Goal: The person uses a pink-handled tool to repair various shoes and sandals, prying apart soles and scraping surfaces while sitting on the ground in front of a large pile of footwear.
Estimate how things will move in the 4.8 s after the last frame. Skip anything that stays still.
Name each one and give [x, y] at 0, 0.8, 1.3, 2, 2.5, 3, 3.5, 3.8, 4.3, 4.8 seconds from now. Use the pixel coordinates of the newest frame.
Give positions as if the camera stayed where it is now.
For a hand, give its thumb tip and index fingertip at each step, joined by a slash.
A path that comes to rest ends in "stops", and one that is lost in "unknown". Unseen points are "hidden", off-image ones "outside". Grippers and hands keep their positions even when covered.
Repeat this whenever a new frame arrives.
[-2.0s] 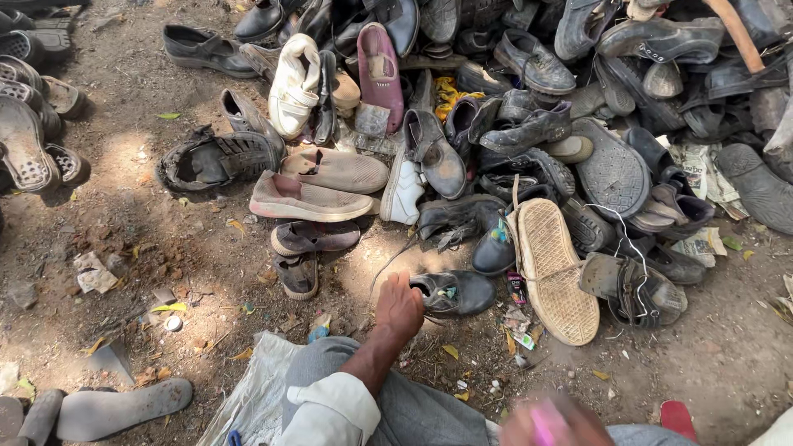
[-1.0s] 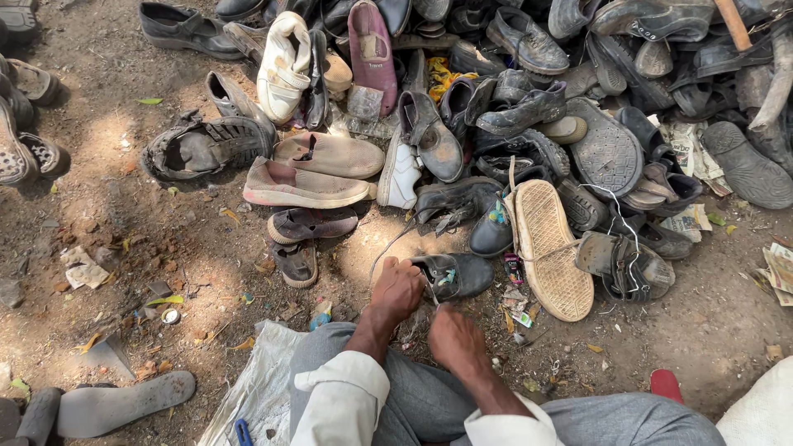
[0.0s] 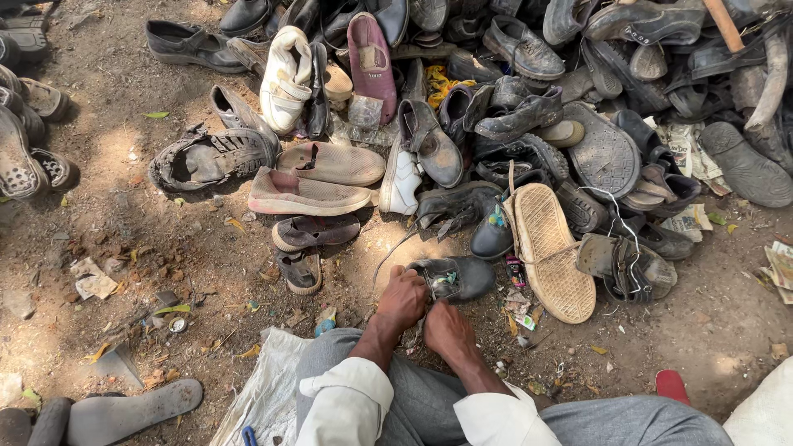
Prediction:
pink-handled knife: hidden hidden [465, 340] [454, 311] [437, 293] [435, 300] [423, 323] [434, 318] [445, 341] [457, 365]
black shoe with teal laces: [456, 279] [457, 280] [416, 265] [434, 257] [435, 259] [434, 255] [440, 260] [448, 263] [453, 273] [454, 273]
left hand: [426, 291]/[421, 299] [428, 282]/[423, 284] [412, 296]/[412, 283] [431, 290]/[427, 290] [428, 282]/[426, 288] [432, 283]/[429, 281] [430, 278]/[429, 279] [447, 288]/[441, 286] [458, 321]/[456, 317] [467, 316]/[463, 313]
right hand: [435, 320]/[438, 315] [438, 357]/[441, 356] [467, 350]/[471, 357] [458, 320]/[458, 326] [437, 296]/[442, 307] [432, 302]/[428, 316] [415, 325]/[412, 336] [427, 324]/[426, 338] [447, 329]/[438, 335] [452, 369]/[448, 384]

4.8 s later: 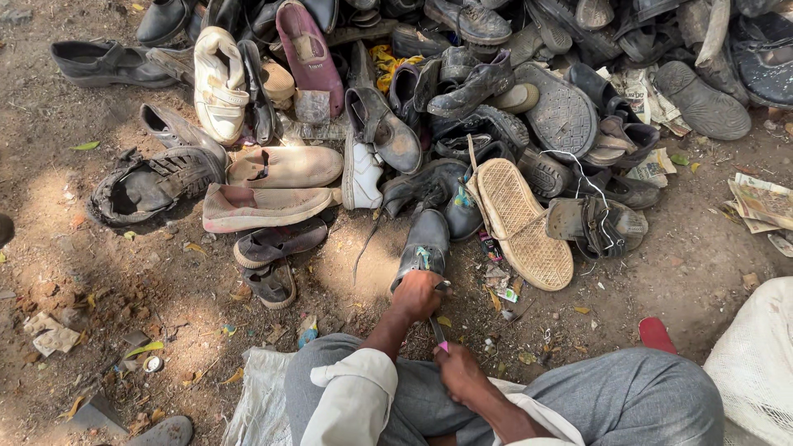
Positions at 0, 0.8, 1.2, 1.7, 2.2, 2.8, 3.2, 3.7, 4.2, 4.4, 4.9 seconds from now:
pink-handled knife: [442, 342] [435, 342] [431, 330] [453, 313] [447, 288] [435, 315] [431, 311] [425, 305] [438, 296] [435, 283] [437, 296]
black shoe with teal laces: [424, 254] [419, 248] [422, 249] [397, 265] [389, 256] [388, 255] [385, 257] [382, 258] [394, 276] [401, 293] [400, 282]
left hand: [443, 293]/[440, 291] [451, 278]/[439, 279] [453, 288]/[442, 289] [432, 298]/[431, 291] [436, 278]/[433, 268] [431, 264]/[430, 257] [425, 254]/[424, 249] [422, 245]/[420, 241] [432, 287]/[421, 278] [429, 273]/[416, 274] [423, 266]/[417, 260]
right hand: [438, 347]/[436, 362] [428, 346]/[433, 362] [427, 334]/[429, 350] [452, 317]/[447, 326] [441, 291]/[442, 309] [430, 324]/[431, 340] [424, 318]/[423, 329] [419, 312]/[420, 328] [442, 301]/[435, 308] [438, 284]/[438, 299] [439, 303]/[440, 315]

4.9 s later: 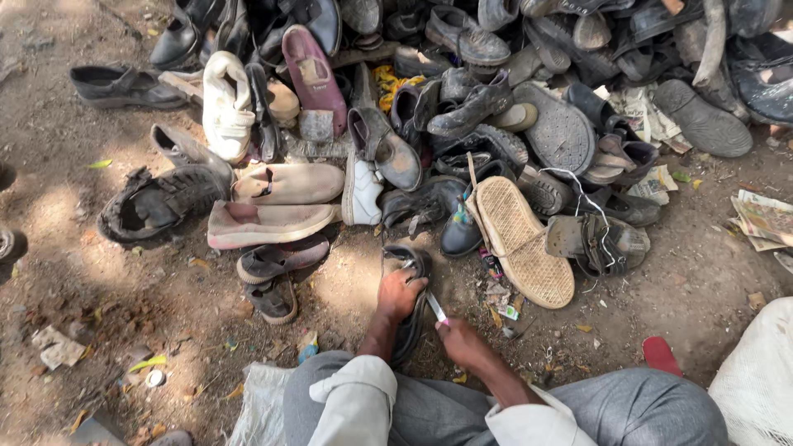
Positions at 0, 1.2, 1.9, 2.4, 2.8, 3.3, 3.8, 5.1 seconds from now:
pink-handled knife: [440, 316] [434, 324] [435, 333] [435, 340] [436, 325] [440, 363] [428, 367] [443, 315]
black shoe with teal laces: [403, 301] [404, 297] [406, 296] [399, 292] [394, 287] [391, 286] [395, 284] [377, 291]
left hand: [426, 285]/[420, 279] [428, 281]/[421, 273] [431, 274]/[420, 274] [407, 253]/[399, 268] [428, 290]/[395, 267] [421, 285]/[392, 266] [417, 270]/[391, 261] [435, 298]/[423, 281]
right hand: [441, 323]/[443, 335] [433, 333]/[433, 347] [417, 349]/[421, 372] [440, 345]/[439, 364] [436, 326]/[442, 338] [444, 368]/[454, 381] [427, 369]/[432, 380] [442, 320]/[448, 323]

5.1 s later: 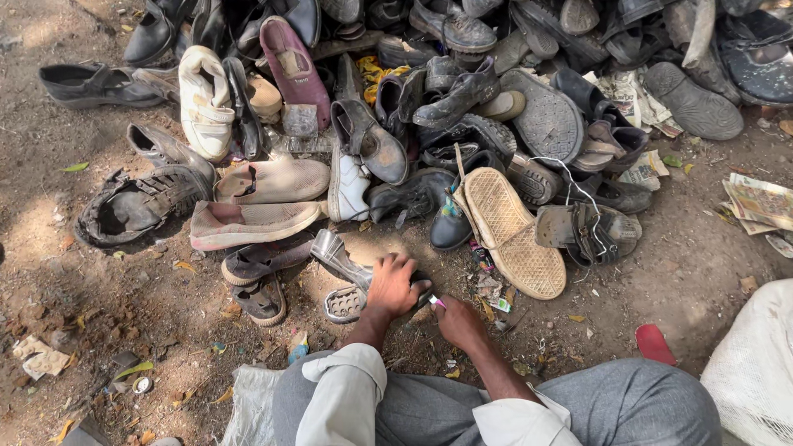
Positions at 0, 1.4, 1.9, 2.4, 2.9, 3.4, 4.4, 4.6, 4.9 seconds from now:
pink-handled knife: [436, 301] [433, 294] [426, 319] [423, 336] [415, 332] [430, 350] [463, 304] [469, 304] [468, 295]
black shoe with teal laces: [369, 279] [377, 307] [372, 301] [371, 304] [369, 304] [378, 307] [400, 297] [399, 290] [354, 264]
left hand: [428, 285]/[415, 268] [427, 268]/[407, 242] [403, 258]/[394, 247] [401, 258]/[395, 246] [403, 257]/[396, 244] [398, 251]/[394, 242] [300, 344]/[264, 332] [418, 317]/[392, 306] [358, 299]/[327, 286]
right hand: [435, 305]/[442, 309] [431, 297]/[437, 302] [429, 327]/[434, 339] [422, 337]/[432, 350] [416, 336]/[425, 347] [435, 354]/[445, 362] [468, 311]/[470, 304] [471, 308]/[475, 304] [471, 306]/[471, 303]

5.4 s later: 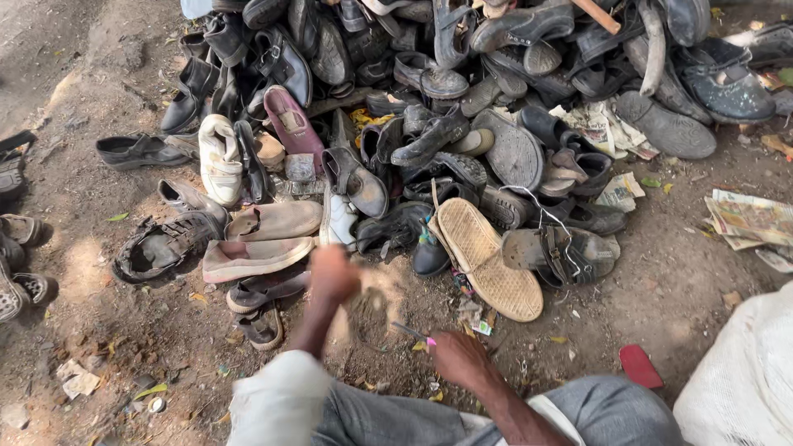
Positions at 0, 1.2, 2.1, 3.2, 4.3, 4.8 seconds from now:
pink-handled knife: [424, 338] [421, 342] [431, 359] stops
beige canvas sneaker: [488, 259] [403, 248] [397, 275] [413, 289] [329, 283] [320, 285]
tan rubber sneaker sole: hidden hidden hidden [470, 281] [477, 283] [420, 305]
left hand: [358, 267]/[346, 271] [405, 290]/[400, 280] [431, 307]/[414, 306] [461, 321]/[441, 324] [290, 312]/[275, 305] [347, 302]/[361, 309]
right hand: [439, 348]/[438, 346] [430, 354]/[435, 358] [442, 304]/[417, 301] [493, 273]/[494, 267] [554, 262]/[548, 269] [526, 263]/[528, 260]

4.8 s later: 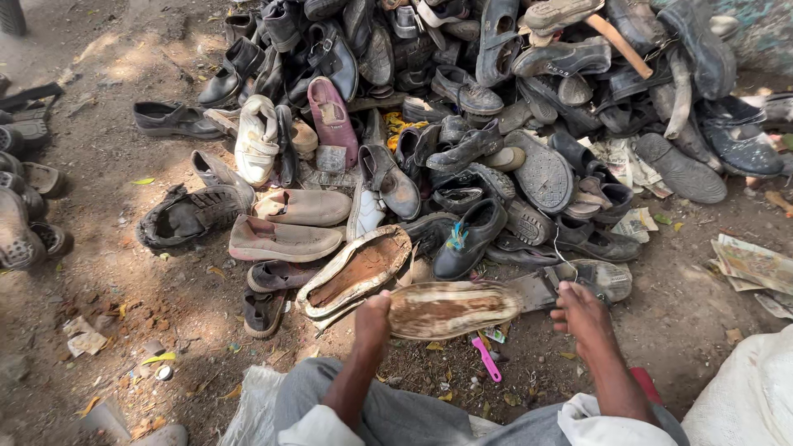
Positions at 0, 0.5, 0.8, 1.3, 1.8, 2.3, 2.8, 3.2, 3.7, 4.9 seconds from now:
pink-handled knife: [484, 354] [484, 354] [484, 354] [484, 354] [482, 342] [470, 334] [468, 327] [441, 302] [391, 298] [387, 299]
beige canvas sneaker: [357, 271] [357, 271] [378, 264] hidden hidden hidden hidden hidden hidden hidden
worn black lace-up shoe: [430, 232] [430, 232] [430, 232] [430, 232] [430, 232] [430, 223] [423, 263] [406, 270] [385, 264] [388, 264]
left hand: [381, 295]/[393, 304] [256, 247]/[248, 223] [371, 301]/[354, 248] [264, 350]/[236, 330] [326, 318]/[321, 317] [413, 267]/[408, 267] [394, 300]/[392, 295] [393, 305]/[391, 307] [396, 309]/[395, 314] [398, 300]/[395, 306]
right hand: [562, 283]/[561, 282] [512, 286]/[518, 276] [504, 291]/[513, 280] [488, 293]/[498, 276] [487, 362]/[489, 366] [485, 368]/[489, 366] [483, 357]/[482, 360] [458, 319]/[461, 318] [433, 327]/[433, 320] [421, 326]/[423, 323]

